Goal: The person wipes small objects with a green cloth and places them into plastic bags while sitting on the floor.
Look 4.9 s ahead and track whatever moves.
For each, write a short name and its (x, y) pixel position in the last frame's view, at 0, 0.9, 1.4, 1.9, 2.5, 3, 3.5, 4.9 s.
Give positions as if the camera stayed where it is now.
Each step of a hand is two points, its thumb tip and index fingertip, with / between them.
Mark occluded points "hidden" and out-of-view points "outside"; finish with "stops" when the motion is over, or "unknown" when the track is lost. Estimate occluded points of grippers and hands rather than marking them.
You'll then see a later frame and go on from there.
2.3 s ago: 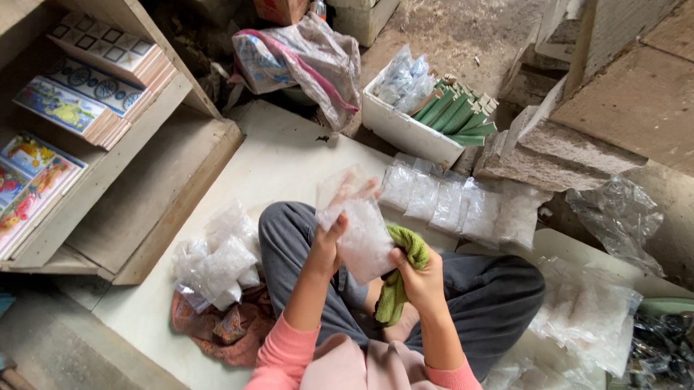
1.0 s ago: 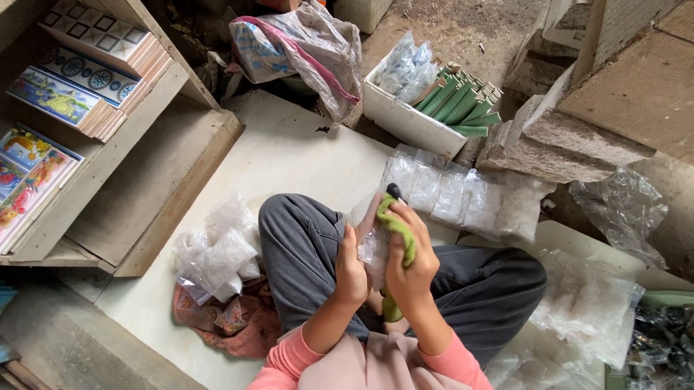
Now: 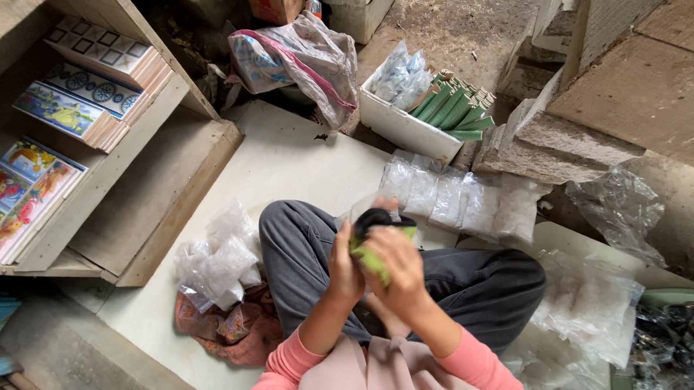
green cloth with black backing: (377, 238) (383, 238) (378, 236) (368, 234) (386, 266) (471, 227) (398, 248) (395, 244)
clear bag of small white pieces: (363, 220) (364, 244) (361, 218) (360, 204) (377, 224) (384, 225) (384, 241) (373, 268)
left hand: (348, 212)/(368, 205) (349, 221)/(376, 196) (355, 233)/(374, 222) (350, 197)/(370, 174) (338, 204)/(355, 175) (380, 213)/(398, 192) (389, 217)/(394, 218) (384, 233)/(401, 249)
right hand: (363, 262)/(363, 244) (384, 252)/(379, 229) (353, 279)/(351, 239) (356, 280)/(357, 232) (421, 224)/(406, 215) (513, 235)/(505, 212) (398, 230)/(406, 210) (387, 256)/(393, 229)

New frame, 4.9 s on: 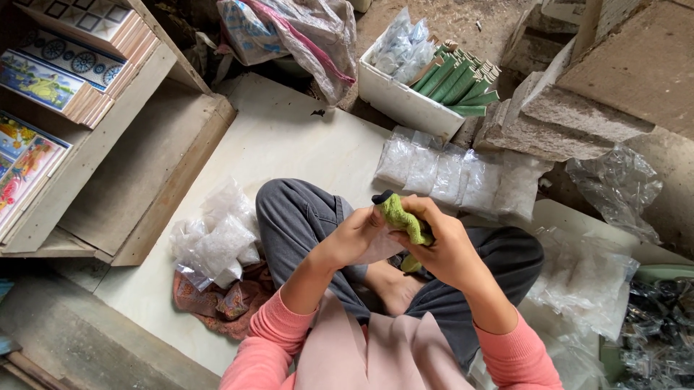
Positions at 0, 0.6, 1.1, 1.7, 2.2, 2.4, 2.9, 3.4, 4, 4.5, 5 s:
green cloth with black backing: (402, 221) (404, 217) (402, 216) (417, 235) (409, 231) (408, 232) (404, 229) (400, 226) (415, 231) (442, 229) (405, 212)
clear bag of small white pieces: (380, 245) (381, 248) (372, 252) (382, 239) (377, 243) (376, 239) (382, 234) (381, 240) (382, 234) (384, 219) (394, 185)
left hand: (391, 209)/(408, 226) (393, 205)/(399, 243) (399, 203)/(408, 217) (383, 206)/(411, 219) (381, 192)/(406, 209) (386, 196)/(412, 207) (379, 218)/(386, 221) (387, 222)/(390, 216) (384, 202)/(385, 219) (365, 192)/(378, 198) (362, 181)/(390, 183)
right hand: (394, 233)/(401, 205) (399, 227)/(391, 191) (392, 231)/(386, 184) (412, 213)/(421, 221) (409, 226)/(396, 212) (391, 224)/(392, 212) (393, 224)/(391, 218) (387, 221)/(384, 215) (388, 236)/(412, 236) (481, 207)/(465, 193) (427, 198)/(442, 161)

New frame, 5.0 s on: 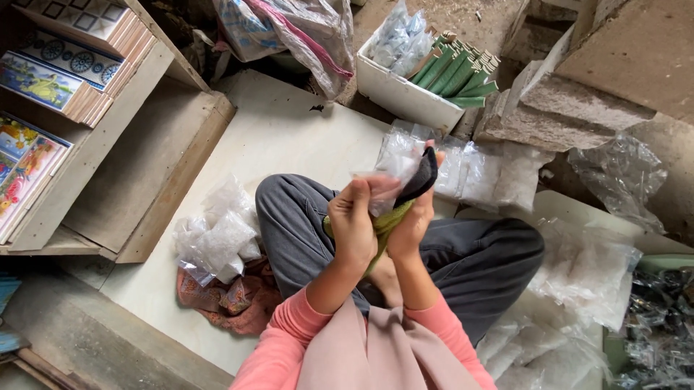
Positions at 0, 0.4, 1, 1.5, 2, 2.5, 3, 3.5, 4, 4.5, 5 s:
green cloth with black backing: (401, 206) (403, 210) (391, 214) (292, 216) (264, 234) (317, 208) (428, 241) (446, 207) (424, 195) (459, 204) (420, 209)
clear bag of small white pieces: (390, 179) (390, 182) (356, 179) (225, 218) (204, 238) (212, 238) stops
clear bag of small white pieces: (398, 144) (398, 144) (398, 144) (398, 144) (398, 144) (398, 144) (398, 144) (400, 151) (402, 151) (395, 180) (379, 210)
left hand: (357, 176)/(385, 177) (354, 167)/(374, 171) (307, 190)/(317, 166) (190, 239)/(169, 229) (210, 250)/(170, 251) (305, 216)/(298, 220) (427, 214)/(417, 211) (388, 140)/(381, 131) (405, 153)/(394, 131) (372, 170)/(380, 147) (367, 221)/(376, 178)
right hand: (422, 191)/(437, 154) (416, 175)/(421, 149) (404, 191)/(397, 177) (289, 191)/(286, 190) (246, 205)/(254, 205) (335, 188)/(333, 193) (460, 232)/(424, 219) (466, 183)/(440, 171) (444, 182)/(438, 174) (471, 218)/(488, 197) (421, 206)/(418, 187)

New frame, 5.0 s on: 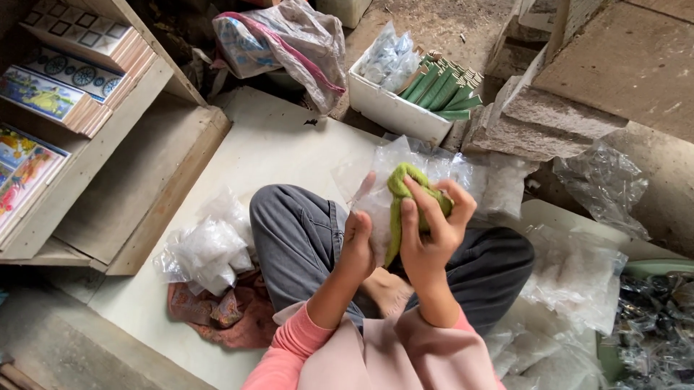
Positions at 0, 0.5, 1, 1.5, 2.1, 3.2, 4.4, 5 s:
green cloth with black backing: (410, 200) (392, 198) (377, 185) (382, 210) (416, 219) (359, 216) (384, 193) (405, 225)
clear bag of small white pieces: (371, 206) (362, 219) (363, 214) (366, 213) (363, 225) (361, 235) (364, 233) (388, 217)
left hand: (359, 216)/(368, 176) (341, 200)/(371, 186) (359, 226)/(372, 231) (363, 212)/(371, 240) (338, 227)/(355, 202) (351, 220)/(364, 197) (325, 221)/(344, 183) (352, 235)/(368, 178)
right hand: (411, 198)/(407, 179) (366, 207)/(359, 186) (385, 169)/(374, 148) (406, 186)/(382, 175) (460, 160)/(429, 174) (355, 221)/(350, 216) (399, 196)/(388, 193) (384, 232)/(405, 200)

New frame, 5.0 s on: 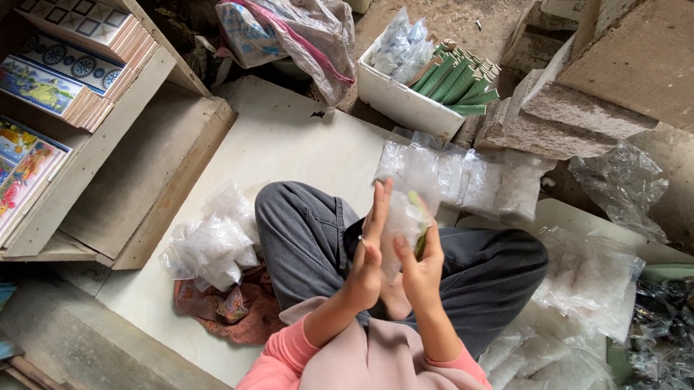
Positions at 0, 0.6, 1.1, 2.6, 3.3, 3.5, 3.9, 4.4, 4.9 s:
green cloth with black backing: (419, 230) (426, 231) (372, 224) (396, 214) (389, 229) (410, 197) (396, 219) (394, 219) (382, 235)
clear bag of small white pieces: (401, 222) (375, 235) (372, 240) (379, 238) (365, 226) (369, 216) (369, 191) (366, 195) (350, 191)
left hand: (366, 248)/(381, 184) (337, 188)/(397, 178) (341, 198)/(388, 173) (353, 198)/(409, 176) (327, 198)/(382, 166) (320, 193)/(377, 185) (298, 168)/(317, 148) (301, 171)/(316, 147) (276, 163)/(303, 132)
right hand: (397, 238)/(419, 203) (451, 221)/(442, 197) (376, 237)/(367, 236) (374, 218)/(370, 215) (373, 234)/(375, 216) (428, 192)/(424, 175) (415, 212)/(399, 199) (421, 187)/(402, 183) (406, 201)/(388, 203)

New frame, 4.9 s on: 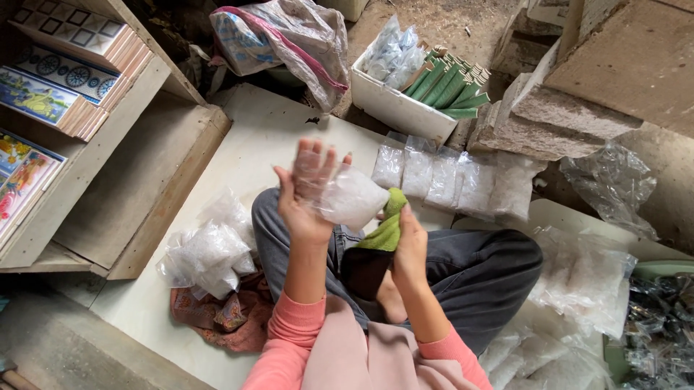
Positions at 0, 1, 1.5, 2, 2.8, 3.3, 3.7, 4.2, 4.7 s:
green cloth with black backing: (380, 238) (392, 211) (415, 228) (401, 235) (413, 259) (450, 230) (368, 256) (232, 259) (237, 259)
clear bag of small white pieces: (347, 195) (372, 236) (381, 232) (378, 239) (379, 252) (367, 237) (338, 218) (186, 239) (202, 239)
left hand: (273, 169)/(300, 138) (372, 208)/(411, 174) (380, 206)/(405, 189) (394, 230)/(395, 224) (387, 227)/(390, 231) (356, 206)/(368, 213) (316, 189)/(330, 190) (184, 238)/(143, 231) (192, 244)/(159, 243)
right hand: (403, 204)/(385, 206) (385, 211)/(381, 208) (402, 213)/(398, 206) (387, 249)/(388, 191) (399, 263)/(382, 211) (454, 227)/(443, 201) (353, 248)/(356, 237) (202, 253)/(209, 228) (214, 247)/(232, 236)

